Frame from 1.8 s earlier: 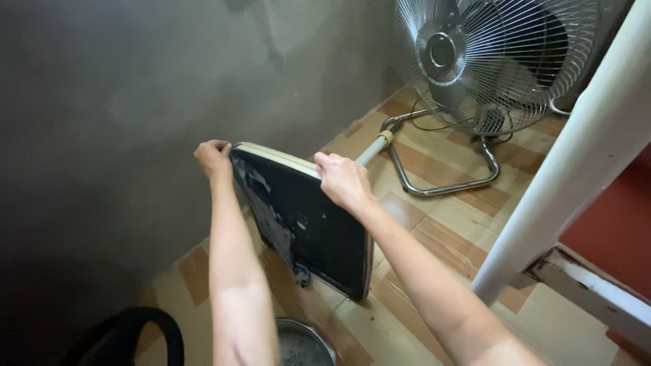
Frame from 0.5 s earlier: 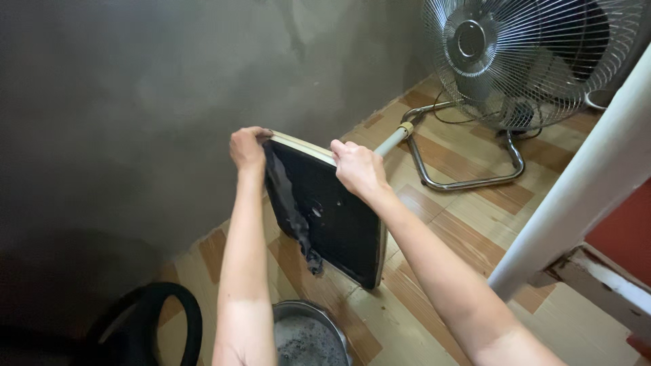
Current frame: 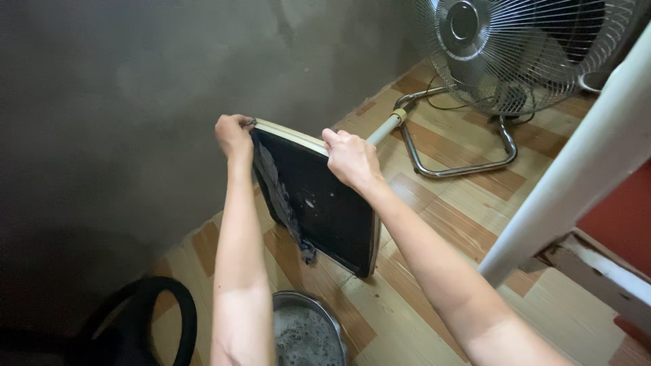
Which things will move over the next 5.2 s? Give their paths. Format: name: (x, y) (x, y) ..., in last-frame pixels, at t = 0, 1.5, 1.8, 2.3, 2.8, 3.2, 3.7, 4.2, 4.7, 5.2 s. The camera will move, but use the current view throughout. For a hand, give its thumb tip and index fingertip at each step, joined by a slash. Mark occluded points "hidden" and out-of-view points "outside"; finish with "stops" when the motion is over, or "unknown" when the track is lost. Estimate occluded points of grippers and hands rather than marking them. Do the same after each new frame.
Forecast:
gray cleaning cloth: (278, 190) (318, 266) (343, 264) (359, 266) (367, 268) (365, 280) (367, 262) (375, 252) (372, 248) (371, 246)
left hand: (248, 124)/(249, 118) (369, 191)/(372, 185) (387, 211)/(392, 210) (376, 275)/(376, 271) (369, 256)/(368, 249) (364, 238)/(367, 228) (374, 210)/(373, 173) stops
right hand: (329, 144)/(329, 143) (395, 111)/(371, 112) (409, 154)/(393, 156) (403, 220)/(394, 218) (374, 253)/(371, 251) (375, 253)/(378, 245) (386, 225)/(391, 216) (393, 220)/(397, 206) (391, 209)/(392, 207) (393, 208)/(395, 212)

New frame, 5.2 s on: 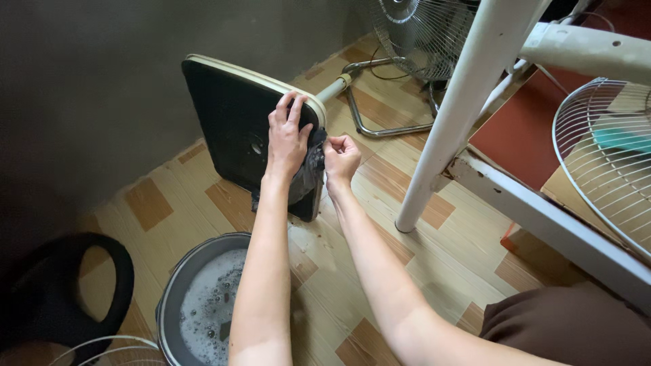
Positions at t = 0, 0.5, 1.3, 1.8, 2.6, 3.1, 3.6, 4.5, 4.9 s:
gray cleaning cloth: (307, 171) (305, 186) (295, 222) (279, 220) (213, 213) (238, 291) (252, 304) (242, 292) (253, 296)
left hand: (309, 129)/(304, 95) (307, 129)/(302, 95) (285, 150)/(276, 116) (236, 235)/(241, 227) (198, 256)/(197, 247) (246, 317)/(227, 302) (246, 315)/(239, 303) (219, 296)/(217, 302) (257, 322)/(241, 295)
right hand: (327, 139)/(328, 142) (325, 159)/(327, 165) (312, 216)/(316, 217) (292, 243)/(296, 234) (221, 184)/(215, 195) (251, 276)/(239, 277) (265, 293)/(242, 286) (239, 270)/(233, 257) (270, 289)/(241, 286)

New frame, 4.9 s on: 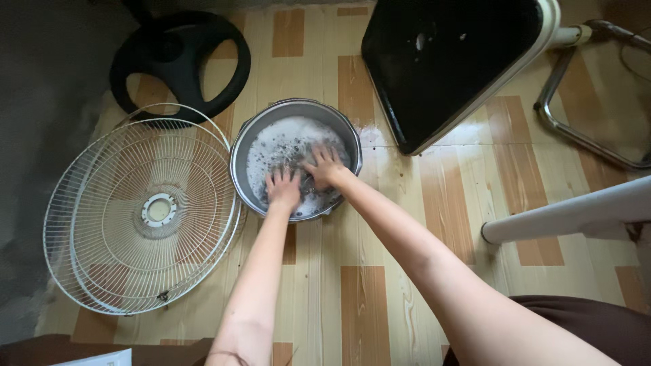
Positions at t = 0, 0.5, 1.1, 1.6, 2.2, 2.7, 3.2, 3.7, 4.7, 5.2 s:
gray cleaning cloth: (304, 178) (305, 175) (298, 182) (294, 177) (297, 166) (293, 153) (300, 164) (299, 159) (296, 149) (307, 156)
left hand: (292, 199)/(297, 169) (299, 193)/(290, 172) (287, 174)/(281, 177) (283, 176)/(272, 165) (311, 192)/(284, 161) (282, 156)/(281, 141) (283, 161)/(299, 156) (283, 143)/(288, 146) (302, 145)/(296, 150) (313, 153)/(308, 153)
right hand: (321, 184)/(302, 163) (321, 171)/(306, 159) (295, 163)/(295, 159) (312, 163)/(299, 145) (291, 139)/(290, 139) (307, 146)/(309, 146) (302, 139)/(305, 138) (302, 135)/(296, 138) (313, 136)/(305, 142) (309, 148)/(298, 152)

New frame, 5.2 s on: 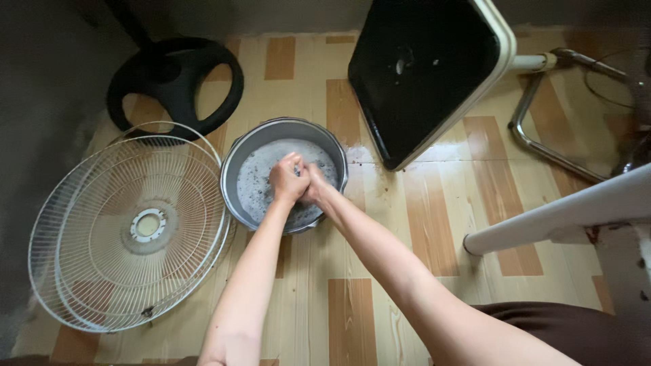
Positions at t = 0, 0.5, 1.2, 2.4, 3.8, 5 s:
gray cleaning cloth: (299, 171) (300, 179) (327, 85) (396, 40) (370, 79) (386, 68)
left hand: (304, 168)/(300, 168) (299, 168)/(296, 168) (333, 84)/(324, 63) (395, 50)/(394, 33) (372, 51)/(372, 44) (388, 67)/(388, 58)
right hand: (301, 164)/(291, 168) (290, 160)/(283, 165) (347, 79)/(345, 77) (453, 31)/outside (454, 32)/outside (455, 27)/outside

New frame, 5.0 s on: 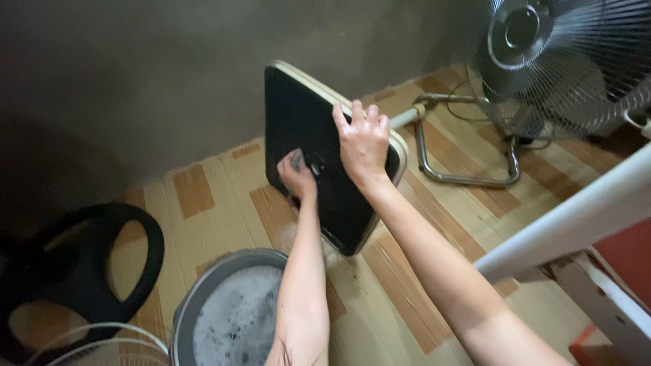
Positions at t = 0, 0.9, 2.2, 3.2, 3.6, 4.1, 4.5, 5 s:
gray cleaning cloth: (298, 163) (335, 180) (341, 194) (346, 203) (340, 199) (347, 186) (342, 201) (348, 199)
left hand: (300, 160)/(296, 154) (340, 179)/(324, 163) (338, 175)/(324, 163) (343, 173)/(342, 164) (336, 174)/(331, 168) (347, 170)/(344, 164) (332, 172)/(332, 167) (350, 172)/(344, 165)
right hand: (350, 127)/(339, 103) (376, 142)/(359, 117) (381, 150)/(358, 119) (383, 152)/(361, 119) (380, 161)/(371, 127) (390, 168)/(380, 128) stops

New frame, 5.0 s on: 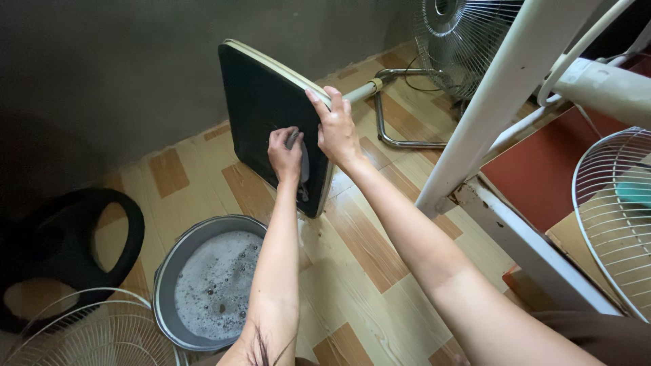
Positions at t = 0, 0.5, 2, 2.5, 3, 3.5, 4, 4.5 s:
gray cleaning cloth: (301, 158) (297, 168) (224, 290) (220, 276) (224, 280) (219, 285) (221, 276) (207, 280)
left hand: (300, 134)/(295, 129) (290, 144)/(290, 139) (217, 306)/(205, 299) (211, 292)/(204, 278) (217, 301)/(210, 286) (198, 280)/(198, 287) (225, 290)/(209, 279) (201, 296)/(193, 300)
right hand: (326, 125)/(308, 89) (323, 128)/(307, 90) (225, 259)/(212, 262) (233, 261)/(230, 256) (243, 276)/(230, 265) (196, 268)/(200, 258) (235, 272)/(219, 261) (222, 278)/(218, 257)

